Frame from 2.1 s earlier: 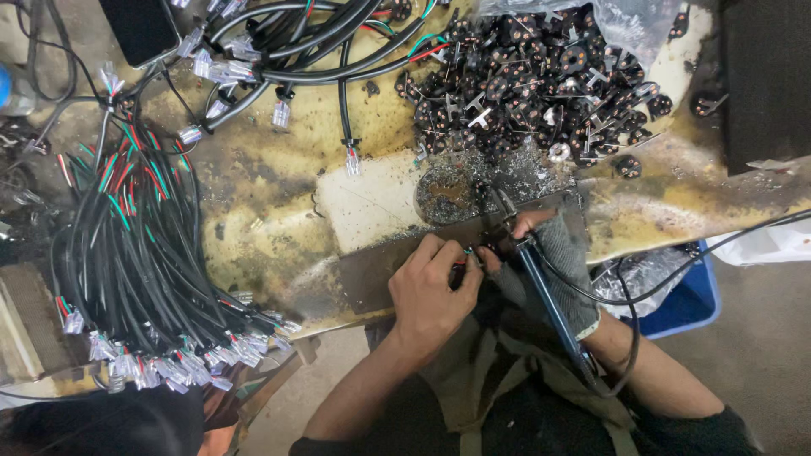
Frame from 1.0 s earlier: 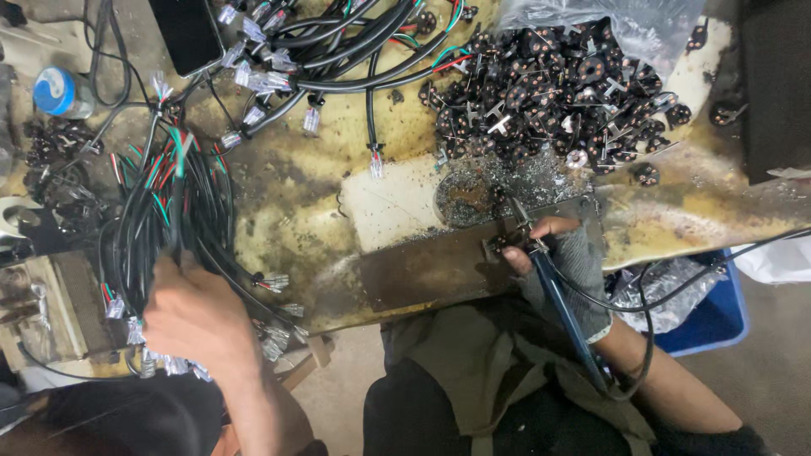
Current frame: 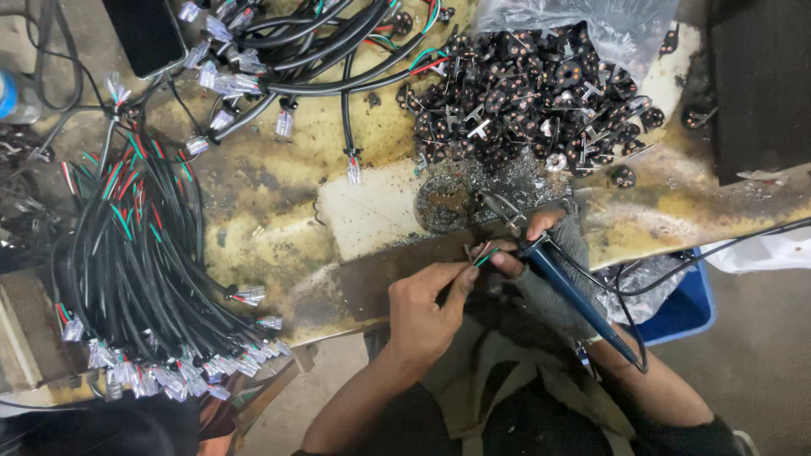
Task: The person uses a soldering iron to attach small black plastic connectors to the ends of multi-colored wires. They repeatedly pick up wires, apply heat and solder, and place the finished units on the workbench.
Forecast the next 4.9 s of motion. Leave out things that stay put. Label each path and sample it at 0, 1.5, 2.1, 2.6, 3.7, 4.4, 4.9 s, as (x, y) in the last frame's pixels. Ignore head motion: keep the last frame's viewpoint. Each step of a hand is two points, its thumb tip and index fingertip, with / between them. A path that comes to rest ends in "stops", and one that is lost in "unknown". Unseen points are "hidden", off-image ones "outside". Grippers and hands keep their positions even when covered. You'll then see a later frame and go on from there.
blue-handled soldering iron: (558, 279) (545, 296) (567, 322) (580, 338) (575, 354) (559, 298) (552, 305)
black cable with colored wires and clear plug: (446, 289) (413, 260) (431, 293) (440, 287) (440, 288) (440, 285) (431, 290)
small round black connector: (479, 250) (479, 259) (473, 267) stops
left hand: (475, 271)/(472, 263) (434, 228)/(425, 226) (467, 276)/(458, 269) (470, 274)/(461, 268) (474, 275)/(464, 267) (470, 272)/(461, 268) (468, 275)/(461, 258)
right hand: (496, 254)/(530, 233) (498, 278)/(523, 255) (507, 290)/(525, 272) (531, 286)/(527, 298) (529, 313)/(531, 331) (501, 269)/(525, 259) (521, 265)/(491, 270)

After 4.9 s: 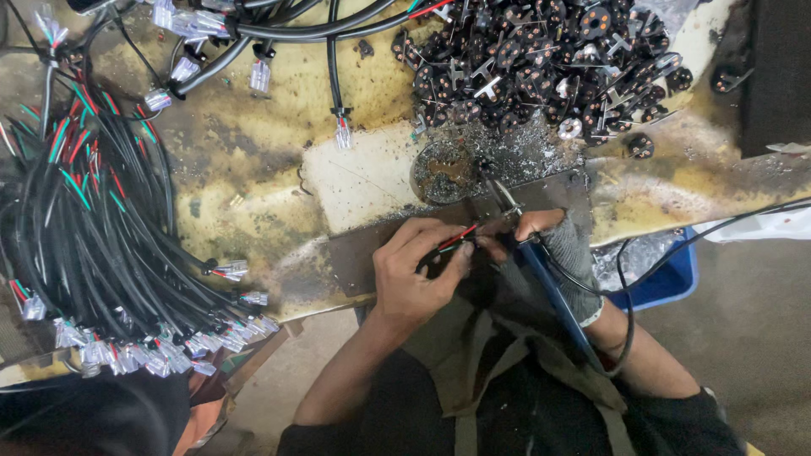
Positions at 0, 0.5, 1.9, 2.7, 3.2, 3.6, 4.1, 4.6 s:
blue-handled soldering iron: (545, 275) (548, 262) (506, 289) (532, 293) (547, 326) (572, 311) (578, 314) (557, 321)
black cable with colored wires and clear plug: (424, 262) (432, 271) (417, 283) (422, 271) (435, 270) stops
small round black connector: (469, 238) (475, 250) (462, 246) (455, 247) (461, 243) stops
left hand: (464, 246)/(457, 229) (462, 248)/(459, 240) (450, 252)/(448, 247) (454, 251)/(439, 254) (461, 248)/(447, 254) stops
right hand: (515, 234)/(484, 238) (484, 233)/(522, 217) (484, 256)/(482, 243) (488, 261)/(518, 236) (502, 288)/(514, 299) (524, 266)/(525, 274) (523, 267)/(523, 279) (509, 285)/(513, 303)

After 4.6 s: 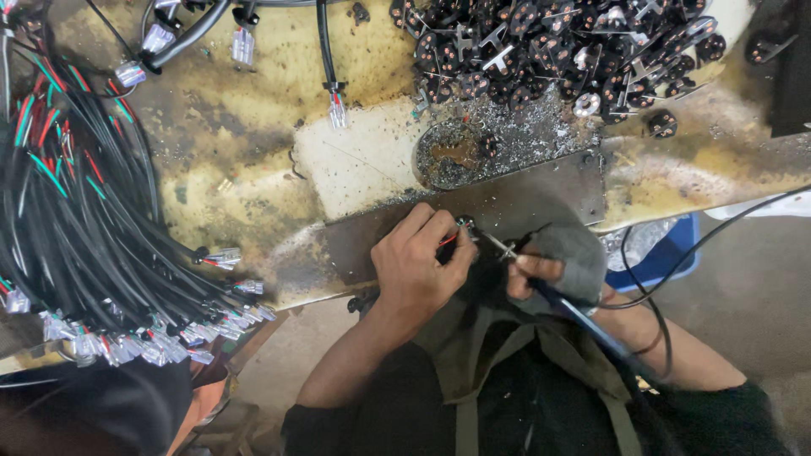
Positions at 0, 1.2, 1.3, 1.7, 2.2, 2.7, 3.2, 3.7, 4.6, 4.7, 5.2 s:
blue-handled soldering iron: (560, 304) (559, 227) (543, 242) (573, 245) (602, 205) (541, 253) (528, 256) (514, 249) (561, 245) (571, 237) (566, 233)
black cable with colored wires and clear plug: (441, 252) (443, 248) (442, 248) (443, 245) (443, 249) (440, 250) (382, 264) outside stops
black cable with colored wires and clear plug: hidden hidden hidden hidden hidden hidden hidden (140, 234) (443, 265) (436, 256) (438, 252)
small round black connector: hidden hidden hidden hidden (558, 176) (499, 210) (490, 212) (466, 209) stops
left hand: (467, 232)/(448, 240) (466, 228)/(449, 233) (468, 229)/(451, 234) (466, 224)/(449, 230) (464, 228)/(449, 233) (463, 229)/(446, 235) (415, 246)/(408, 230) (183, 233)/(150, 256) (478, 255)/(469, 246) (470, 241)/(467, 238) (459, 240)/(460, 217)
right hand: (512, 267)/(515, 286) (524, 201)/(519, 183) (525, 209)/(512, 197) (568, 203)/(551, 165) (554, 190)/(590, 140) (486, 231)/(519, 197) (473, 225)/(507, 209) (507, 204)/(492, 208) (486, 229)/(522, 204) (495, 218)/(537, 191) (484, 219)/(527, 178)

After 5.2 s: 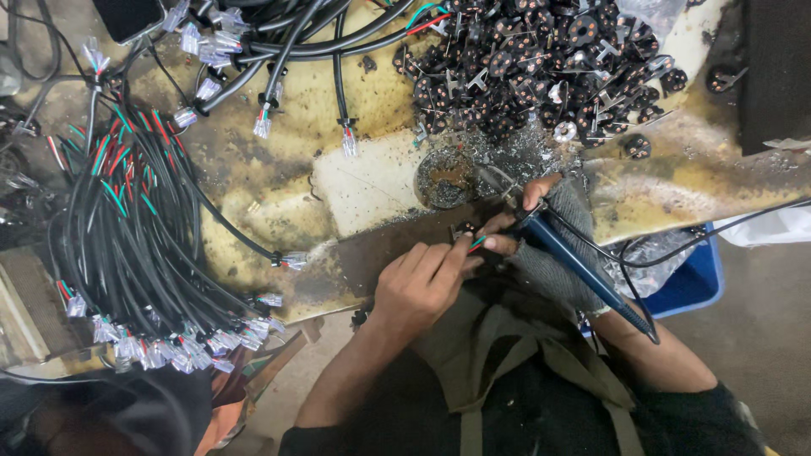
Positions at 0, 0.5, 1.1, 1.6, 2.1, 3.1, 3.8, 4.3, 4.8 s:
blue-handled soldering iron: (568, 253) (554, 266) (560, 268) (559, 272) (534, 287) (580, 308) (597, 317) (596, 326) (594, 306)
black cable with colored wires and clear plug: (444, 271) (432, 271) (431, 272) (432, 272) (414, 234) (440, 264) (449, 264) (455, 263) (455, 260)
small round black connector: (464, 232) (464, 232) (464, 232) (464, 232) (467, 238) (476, 242) (481, 243) stops
left hand: (464, 260)/(464, 237) (459, 248)/(459, 237) (468, 255)/(467, 247) (468, 251)/(460, 241) (431, 210)/(420, 210) (470, 249)/(460, 243) (480, 251)/(464, 247) stops
right hand: (488, 241)/(528, 202) (488, 253)/(524, 219) (485, 244)/(523, 220) (484, 250)/(493, 246) (505, 239)/(491, 258) (535, 257)/(544, 259) (553, 256)/(562, 267) (540, 276)/(543, 282) (543, 262)/(550, 270)

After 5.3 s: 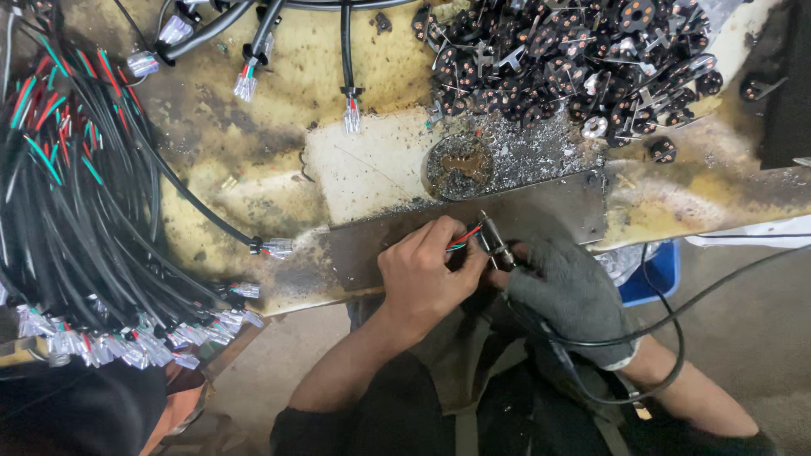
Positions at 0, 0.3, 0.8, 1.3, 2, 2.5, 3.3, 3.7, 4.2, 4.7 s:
blue-handled soldering iron: (539, 310) (530, 272) (544, 274) (533, 282) (507, 290) (515, 284) (554, 310) (548, 322) (578, 307) (565, 311)
black cable with colored wires and clear plug: (447, 252) (445, 251) (441, 267) (412, 215) (418, 273) (419, 259) (441, 259) stops
small round black connector: (479, 232) (478, 231) (476, 233) (443, 216) (453, 235) (454, 236) (462, 236) stops
left hand: (474, 240)/(459, 238) (471, 244)/(455, 235) (467, 241)/(462, 236) (435, 195)/(420, 204) (454, 254)/(458, 252) (446, 242)/(436, 238) (463, 244)/(450, 248) stops
right hand: (516, 296)/(503, 281) (484, 237)/(511, 225) (488, 235)/(522, 227) (471, 248)/(514, 233) (495, 244)/(481, 269) (504, 231)/(485, 252) (514, 267)/(529, 264) (506, 300)/(515, 294) (526, 257)/(523, 265) (520, 268)/(518, 277)

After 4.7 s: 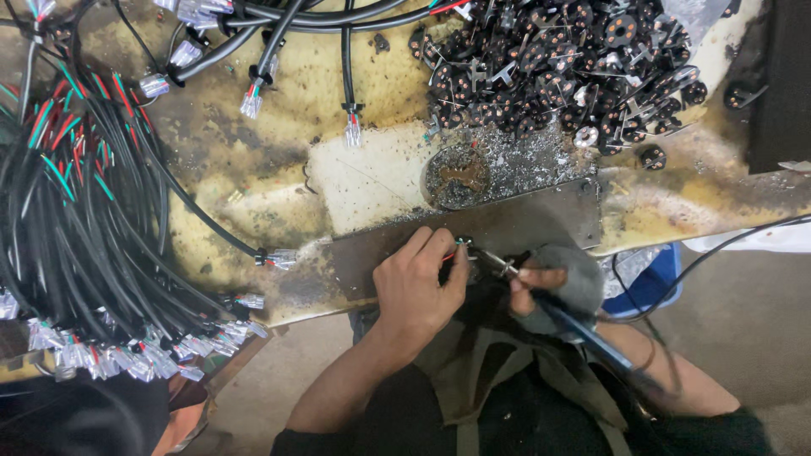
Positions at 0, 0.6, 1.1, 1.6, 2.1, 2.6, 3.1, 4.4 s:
blue-handled soldering iron: (568, 319) (579, 308) (554, 194) (612, 263) (551, 288) (535, 310) (547, 277) (590, 247)
small round black connector: hidden hidden hidden (526, 214) (535, 211) (544, 208) (505, 234) (475, 235)
left hand: (461, 248)/(449, 253) (459, 250)/(444, 254) (457, 241)/(444, 248) (461, 245)/(449, 249) (462, 238)/(448, 243) (464, 243)/(447, 251) (464, 248)/(450, 252) (449, 298)/(444, 278)
right hand: (521, 276)/(519, 286) (516, 263)/(529, 260) (526, 146)/(545, 137) (544, 221)/(588, 204) (540, 239)/(527, 224) (529, 264)/(513, 229) (488, 246)/(531, 224) (528, 215)/(563, 196)

